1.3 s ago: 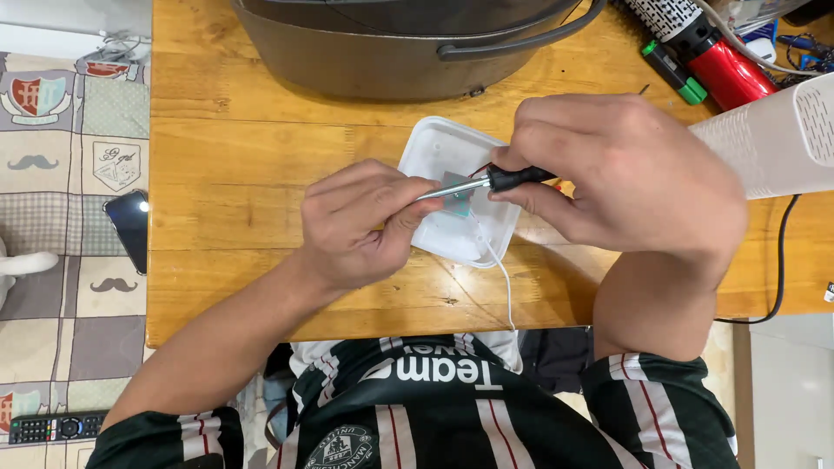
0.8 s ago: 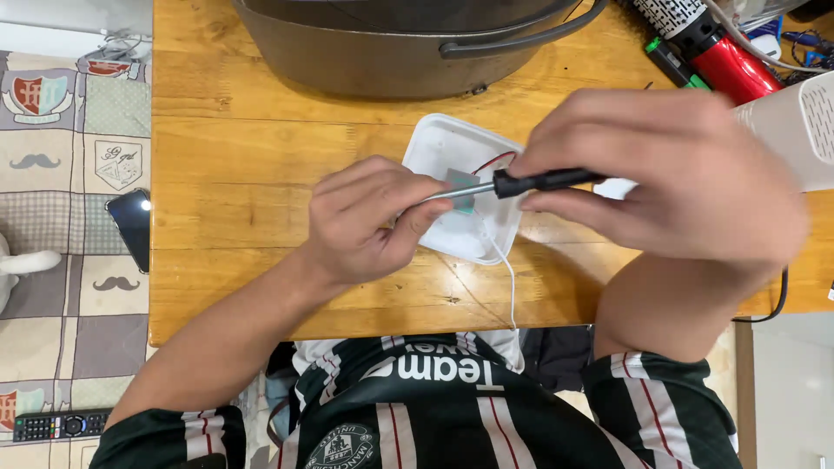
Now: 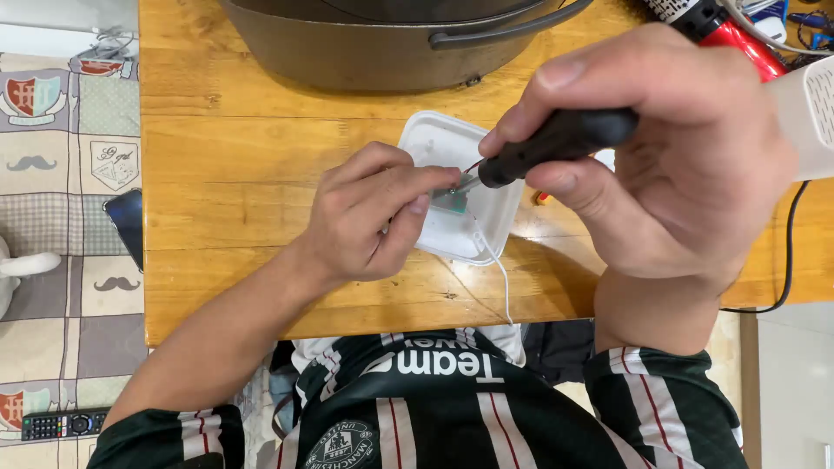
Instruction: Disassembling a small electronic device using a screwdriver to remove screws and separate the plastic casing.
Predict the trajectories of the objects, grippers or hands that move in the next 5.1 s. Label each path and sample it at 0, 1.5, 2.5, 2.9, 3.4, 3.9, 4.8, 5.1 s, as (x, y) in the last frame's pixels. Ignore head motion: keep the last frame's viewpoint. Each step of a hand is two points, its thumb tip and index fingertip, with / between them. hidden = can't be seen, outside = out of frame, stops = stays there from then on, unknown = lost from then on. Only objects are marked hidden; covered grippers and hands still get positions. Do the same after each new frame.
black-handled screwdriver: (528, 154) (509, 171) (518, 149) (516, 148) (509, 125) (521, 127) stops
left hand: (419, 189)/(451, 175) (417, 187)/(449, 178) (416, 193)/(445, 183) (413, 188)/(448, 182) (410, 189)/(444, 179) (412, 189)/(445, 181) (414, 192)/(446, 184) (404, 192)/(445, 198)
right hand: (551, 167)/(572, 75) (514, 190)/(525, 113) (487, 165)/(555, 90) (507, 172)/(554, 106) (484, 164)/(543, 63) (494, 160)/(562, 64) (489, 135)/(526, 50) (488, 177)/(544, 48)

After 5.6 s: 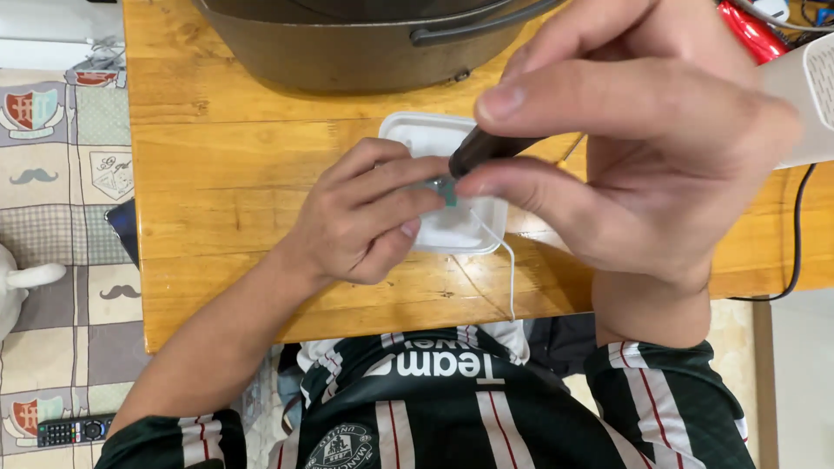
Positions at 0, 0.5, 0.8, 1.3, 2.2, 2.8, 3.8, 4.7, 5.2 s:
black-handled screwdriver: (485, 146) (483, 133) (495, 123) (495, 112) (496, 121) (490, 139) (586, 92) (509, 128) (511, 109)
white plastic electronic device with vented cone: (444, 184) (445, 179) (444, 179) (445, 178) (443, 178) (443, 177) (455, 189) (529, 285) (529, 285)
left hand: (411, 212)/(440, 198) (420, 219)/(439, 200) (421, 215)/(438, 199) (421, 214)/(440, 199) (421, 210)/(447, 193) (420, 207)/(446, 190) (406, 210)/(442, 172) (438, 200)/(452, 169) (450, 212)/(456, 160)
right hand: (451, 175)/(494, 102) (479, 138)/(504, 78) (475, 161)/(524, 67) (509, 114)/(518, 30) (503, 129)/(501, 52) (476, 154)/(499, 80) (495, 100)/(508, 35) (469, 159)/(480, 138) (456, 145)/(470, 130)

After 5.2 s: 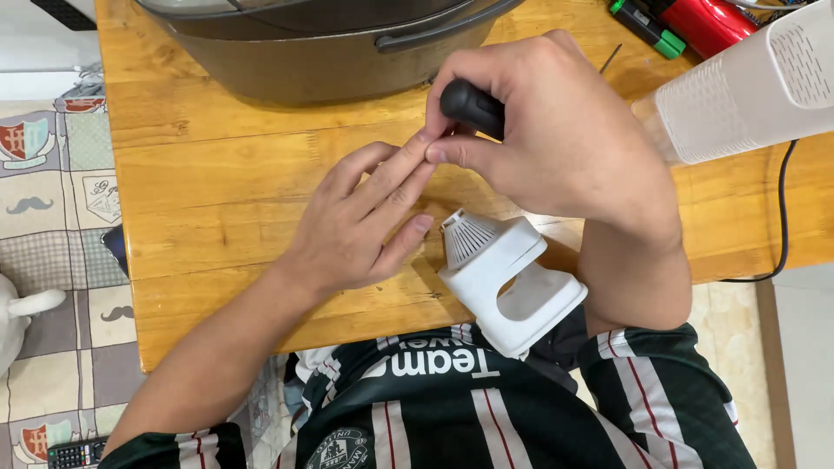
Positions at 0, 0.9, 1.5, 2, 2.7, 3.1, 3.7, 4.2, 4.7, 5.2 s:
black-handled screwdriver: (477, 109) (504, 58) (527, 60) (588, 171) (502, 206) (492, 168) (492, 167) (487, 158) (494, 168) (495, 164)
white plastic electronic device with vented cone: (511, 281) (483, 256) (401, 170) (425, 181) (415, 163) stops
left hand: (428, 214)/(431, 162) (449, 286)/(468, 207) (399, 203)/(388, 143) (432, 243)/(430, 174) (424, 220)/(409, 143) (420, 214)/(408, 134) stops
right hand: (427, 149)/(438, 133) (525, 99)/(513, 65) (504, 81)/(545, 86) (557, 165)/(533, 117) (491, 263)/(462, 205) (489, 219)/(471, 159) (487, 219)/(470, 162) (463, 215)/(474, 139) (467, 227)/(501, 150) (487, 199)/(485, 146)

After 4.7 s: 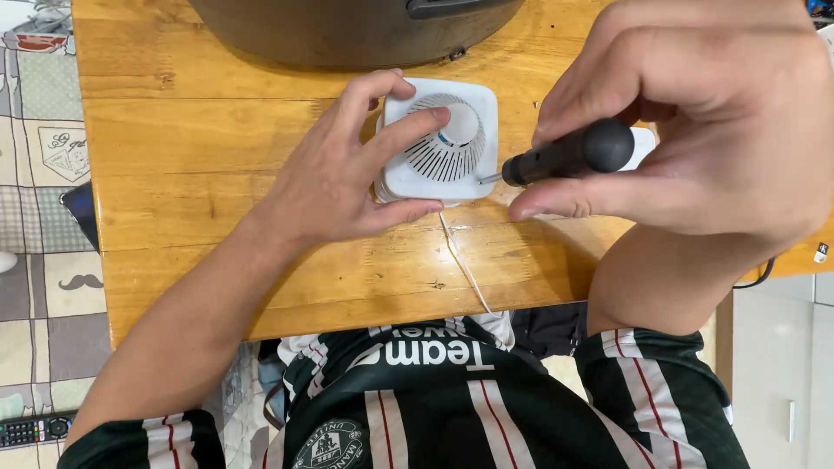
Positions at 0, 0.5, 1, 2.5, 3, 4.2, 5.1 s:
black-handled screwdriver: (550, 159) (553, 155) (535, 161) (503, 169) hidden (533, 160) (525, 167)
right hand: (510, 222)/(560, 140) (539, 192)/(543, 134) (530, 110)/(614, 117) (588, 99)/(537, 153) (599, 169)/(587, 192) (539, 83)/(593, 108) (605, 158)/(584, 187)

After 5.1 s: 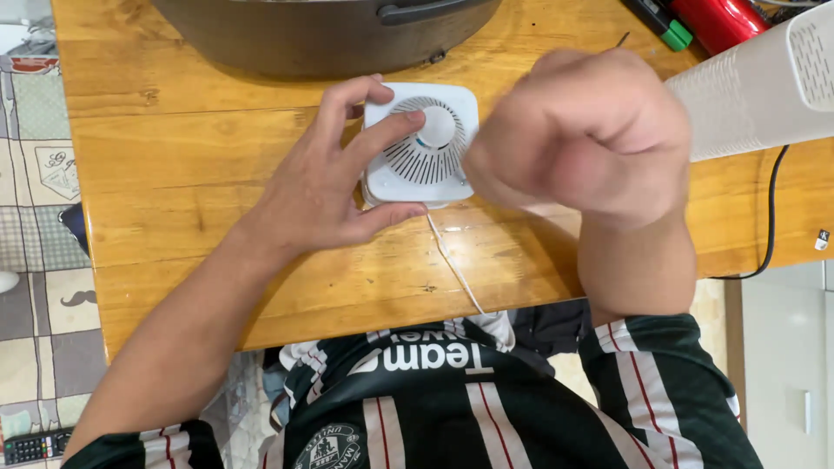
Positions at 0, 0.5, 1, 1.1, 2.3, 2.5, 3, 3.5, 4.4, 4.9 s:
black-handled screwdriver: (491, 168) (479, 174) (508, 156) (502, 160) (517, 136) (574, 129) (513, 119) (505, 147) (522, 170) (543, 107)
right hand: (553, 157)/(549, 185) (528, 52)/(527, 142) (556, 46)/(509, 137) (569, 61)/(514, 134) outside/(552, 99) (605, 3)/(552, 139) (578, 18)/(525, 50) (782, 54)/(585, 83) (553, 187)/(510, 147) (474, 120)/(515, 56)

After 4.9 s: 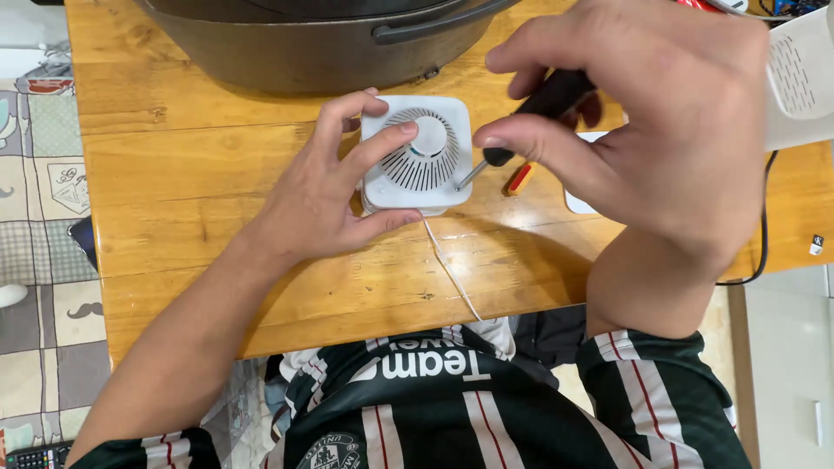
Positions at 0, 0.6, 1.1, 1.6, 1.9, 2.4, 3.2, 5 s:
black-handled screwdriver: (532, 115) (511, 155) (513, 142) (513, 140) (510, 142) (504, 148) hidden hidden
white plastic electronic device with vented cone: (416, 154) (418, 152) (418, 151) (419, 153) (419, 151) (418, 152) (436, 139) (429, 157)
long silver screw: hidden hidden hidden hidden hidden hidden (481, 173) (533, 139)
left hand: (420, 215)/(409, 130) (420, 216)/(412, 129) (421, 215)/(414, 130) (421, 216)/(414, 130) (421, 216)/(413, 130) (421, 216)/(413, 130) (468, 185)/(459, 171) (399, 152)/(384, 90)
right hand: (467, 128)/(504, 68) (502, 179)/(519, 118) (499, 159)/(519, 86) (511, 158)/(525, 80) (505, 175)/(516, 89) (491, 180)/(496, 99) (592, 142)/(522, 186) unknown

